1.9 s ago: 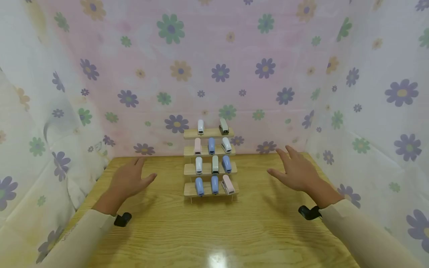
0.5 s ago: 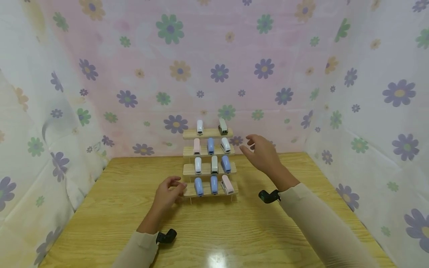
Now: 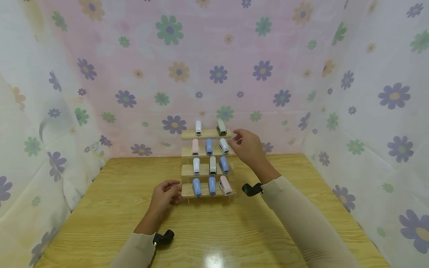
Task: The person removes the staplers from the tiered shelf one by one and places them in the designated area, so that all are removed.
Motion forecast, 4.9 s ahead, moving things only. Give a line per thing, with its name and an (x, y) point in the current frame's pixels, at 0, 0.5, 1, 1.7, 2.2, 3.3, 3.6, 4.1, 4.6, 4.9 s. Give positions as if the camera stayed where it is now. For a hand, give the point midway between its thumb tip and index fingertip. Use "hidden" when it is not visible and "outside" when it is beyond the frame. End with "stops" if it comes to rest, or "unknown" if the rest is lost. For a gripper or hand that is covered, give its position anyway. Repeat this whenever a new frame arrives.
pale green mini stapler: (221, 127) (221, 127) (221, 127) (222, 125) (221, 125) (237, 133) (245, 140) (248, 150) (250, 159) (246, 164)
right hand: (233, 136) (229, 129) (227, 129) (226, 130) (224, 133) (241, 140) (249, 147) (253, 156) (255, 165) (252, 170)

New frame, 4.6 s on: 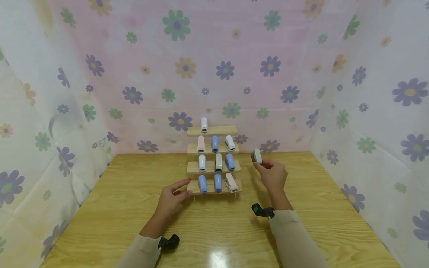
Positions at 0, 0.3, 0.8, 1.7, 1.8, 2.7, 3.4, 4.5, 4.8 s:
pale green mini stapler: (257, 156) (252, 162) (251, 166) stops
right hand: (261, 162) (258, 168) (256, 172) (256, 174) (256, 174) (255, 175) (257, 161) (249, 138) (243, 134)

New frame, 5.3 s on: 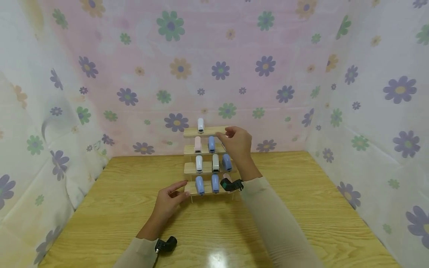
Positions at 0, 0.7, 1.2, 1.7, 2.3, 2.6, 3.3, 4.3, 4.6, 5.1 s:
white mini stapler: (200, 125) (200, 125) (200, 124) (200, 123) (199, 122) (202, 121) (210, 120) (232, 135) (242, 140) (255, 149)
right hand: (224, 131) (211, 127) (203, 131) (202, 133) (203, 130) (206, 128) (216, 126) (238, 141) (249, 147) (261, 154)

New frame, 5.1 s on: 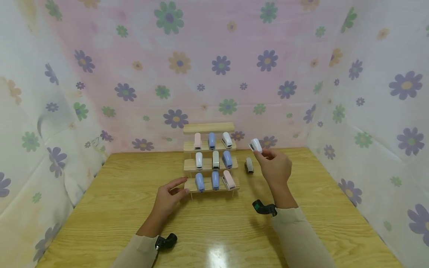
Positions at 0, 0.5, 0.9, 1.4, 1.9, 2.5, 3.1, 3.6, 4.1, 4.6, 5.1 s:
white mini stapler: (255, 146) (259, 154) (261, 157) (262, 162) (260, 164) stops
right hand: (261, 151) (265, 160) (266, 163) (267, 168) (265, 169) (263, 170) (261, 171) (262, 171) (264, 168) (265, 161) (261, 149)

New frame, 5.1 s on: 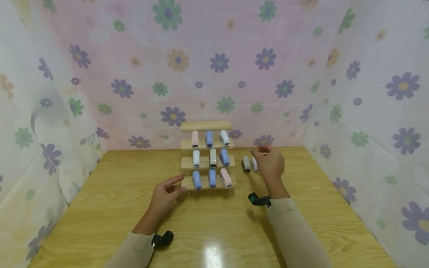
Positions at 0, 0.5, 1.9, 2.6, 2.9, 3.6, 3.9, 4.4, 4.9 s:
white mini stapler: (225, 138) (225, 138) (224, 137) (224, 137) (223, 137) (225, 136) (229, 135) (235, 139) (247, 145)
right hand: (258, 148) (254, 137) (230, 138) (228, 141) (228, 142) (229, 140) (234, 140) (240, 144) (253, 148)

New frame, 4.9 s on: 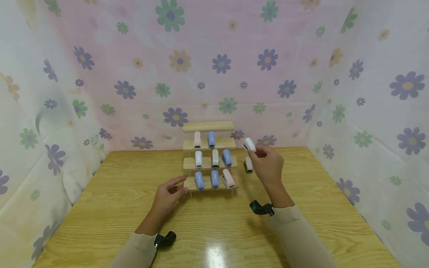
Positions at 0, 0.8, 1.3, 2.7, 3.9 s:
white mini stapler: (249, 145) (266, 148) (268, 155) (267, 163) (266, 163)
right hand: (255, 149) (272, 152) (275, 158) (272, 168) (272, 169)

